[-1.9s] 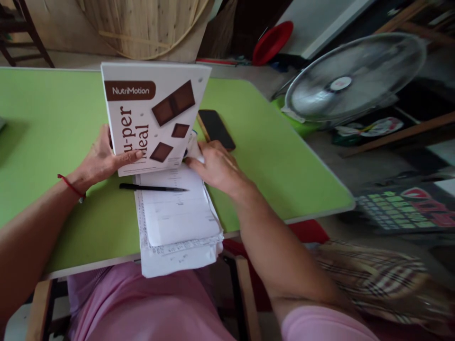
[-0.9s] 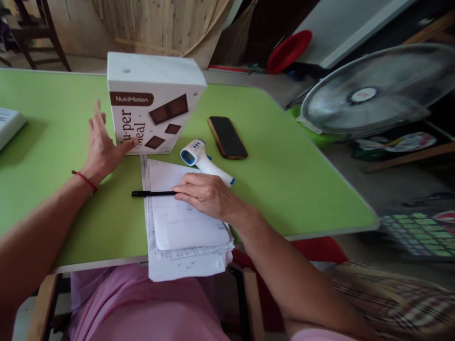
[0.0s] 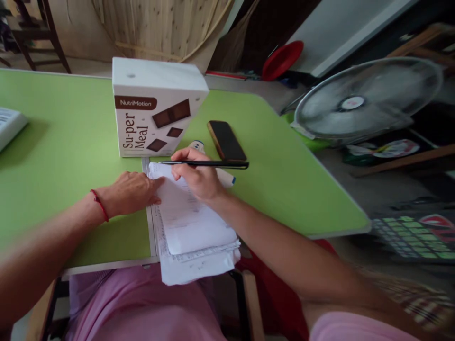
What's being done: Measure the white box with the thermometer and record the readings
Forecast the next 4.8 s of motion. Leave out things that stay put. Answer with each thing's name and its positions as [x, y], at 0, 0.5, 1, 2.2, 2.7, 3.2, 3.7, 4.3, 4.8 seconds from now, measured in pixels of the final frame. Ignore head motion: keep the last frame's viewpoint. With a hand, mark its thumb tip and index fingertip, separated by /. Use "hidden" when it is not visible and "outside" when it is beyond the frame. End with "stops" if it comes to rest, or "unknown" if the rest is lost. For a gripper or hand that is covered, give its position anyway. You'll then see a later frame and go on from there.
black pen: [203, 164] [196, 173] [193, 173] [194, 172] [199, 170] stops
right hand: [174, 166]/[174, 162] [168, 172]/[171, 175] [166, 171]/[169, 175] [167, 172]/[170, 175] [170, 169]/[173, 174] stops

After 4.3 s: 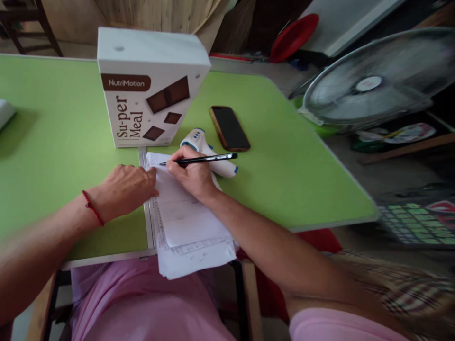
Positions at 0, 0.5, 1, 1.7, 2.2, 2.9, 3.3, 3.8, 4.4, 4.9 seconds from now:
white NutriMotion box: [150, 91] [150, 91] [150, 91] [150, 91] [146, 94] [157, 105] stops
black pen: [198, 159] [197, 160] [196, 160] [185, 189] stops
white and blue infrared thermometer: [208, 153] [208, 153] [208, 153] [208, 153] [208, 153] [208, 153] [205, 147] [214, 160] [177, 171] [177, 171]
left hand: [153, 191]/[147, 176] [154, 190]/[148, 176] [154, 190]/[147, 176] [151, 188]/[146, 176] [139, 143]/[121, 104] [147, 149]/[143, 122] [143, 150]/[140, 127] [144, 152]/[143, 132] stops
right hand: [169, 162]/[173, 165] [169, 160]/[172, 164] [168, 160]/[171, 165] [187, 173]/[173, 174] [173, 194]/[171, 173] [179, 190]/[176, 173] [194, 161]/[198, 151] [189, 174]/[179, 163] [161, 175]/[159, 174] [161, 174]/[162, 182]

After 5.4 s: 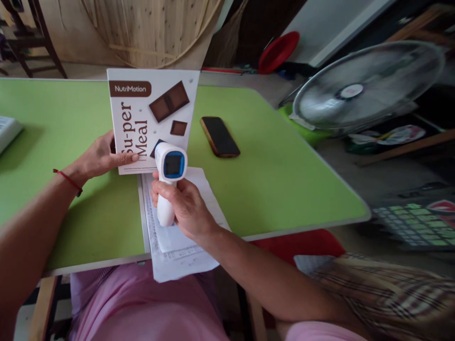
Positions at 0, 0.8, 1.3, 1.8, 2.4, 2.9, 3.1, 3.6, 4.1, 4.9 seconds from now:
black pen: [181, 197] [181, 197] [181, 197] [164, 198] [214, 188] [187, 174] stops
white and blue infrared thermometer: [168, 180] [202, 159] [201, 166] stops
left hand: [140, 161]/[139, 146] [143, 170]/[146, 141] [141, 162]/[136, 136] unknown
right hand: [155, 182]/[155, 189] [192, 168]/[200, 167] [174, 182]/[164, 184] [173, 178]/[170, 183] [177, 174]/[173, 175] [161, 174]/[165, 177] stops

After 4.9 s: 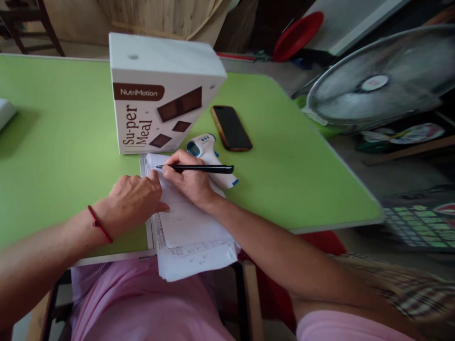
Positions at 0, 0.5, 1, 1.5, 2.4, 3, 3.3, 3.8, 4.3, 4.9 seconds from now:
white NutriMotion box: [162, 99] [162, 99] [162, 99] [162, 99] [162, 99] [162, 99] [162, 99] [157, 85] [163, 109] [164, 114]
black pen: [194, 168] [196, 167] [202, 165] [202, 166] [198, 166] [190, 192] [192, 197] stops
white and blue infrared thermometer: [211, 159] [211, 159] [211, 159] [211, 159] [211, 159] [211, 159] [211, 159] [211, 159] [211, 159] [256, 144]
left hand: [165, 208]/[151, 173] [165, 208]/[151, 173] [164, 207]/[150, 175] [164, 206]/[151, 172] [164, 206]/[151, 171] [162, 205]/[149, 177] [132, 112]/[109, 79] [144, 134]/[129, 111] [150, 152]/[148, 129] [148, 153]/[144, 136]
right hand: [166, 165]/[170, 170] [166, 165]/[170, 170] [171, 164]/[174, 168] [170, 165]/[175, 169] [168, 165]/[171, 169] [195, 173]/[181, 176] [177, 190]/[178, 175] [177, 191]/[176, 173] [204, 170]/[206, 164] [224, 171]/[220, 150]

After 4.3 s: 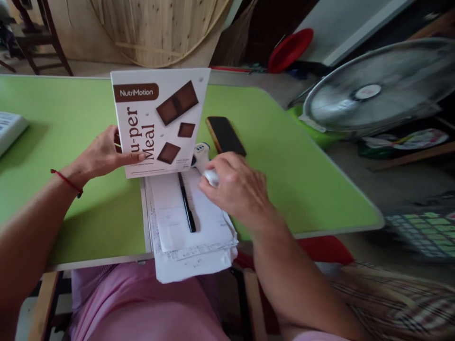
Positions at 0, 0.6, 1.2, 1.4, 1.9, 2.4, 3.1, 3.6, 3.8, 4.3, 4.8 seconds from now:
white NutriMotion box: [159, 122] [161, 126] [159, 124] [159, 124] [159, 124] [160, 123] [165, 127] [167, 129] [164, 118] [156, 116] [156, 116]
black pen: [186, 201] [186, 201] [186, 201] [186, 201] [186, 201] [186, 201] [186, 201] [186, 201] [185, 203] [182, 201] [196, 200]
white and blue infrared thermometer: [205, 167] [236, 154] [175, 184] [175, 183] [174, 183] [175, 183] [209, 162] [199, 165] stops
left hand: [148, 160]/[147, 140] [146, 161]/[143, 146] [146, 160]/[144, 148] [144, 159]/[144, 148] [145, 159]/[144, 147] [145, 159]/[145, 145] [147, 166]/[146, 146] [146, 171]/[149, 142] [144, 159]/[136, 132] [147, 143]/[128, 124] [159, 217]/[149, 183]
right hand: [201, 177]/[203, 172] [214, 178]/[211, 159] [166, 192]/[162, 185] [165, 192]/[161, 186] [166, 192]/[162, 187] [166, 192]/[161, 187] [200, 168]/[205, 160] [185, 186]/[189, 189] [179, 189]/[180, 183] [182, 184]/[173, 183] [176, 182]/[173, 188]

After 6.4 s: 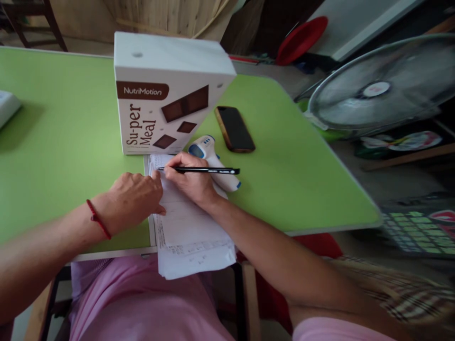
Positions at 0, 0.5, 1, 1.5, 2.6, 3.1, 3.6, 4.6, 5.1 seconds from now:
black pen: [198, 170] [198, 170] [199, 170] [200, 170] [206, 168] [202, 169] [202, 169] [192, 192] [192, 192]
left hand: [160, 208]/[153, 175] [160, 209]/[153, 174] [160, 208]/[153, 175] [159, 209]/[153, 174] [160, 209]/[151, 179] [161, 208]/[152, 178] [160, 209]/[151, 179] [164, 189]/[152, 177] [145, 141]/[133, 99]
right hand: [167, 167]/[168, 171] [167, 167]/[168, 171] [168, 167]/[170, 171] [169, 166]/[171, 171] [173, 166]/[176, 170] [171, 165]/[172, 169] [171, 165]/[173, 169] [203, 176]/[185, 173] [184, 197]/[183, 184]

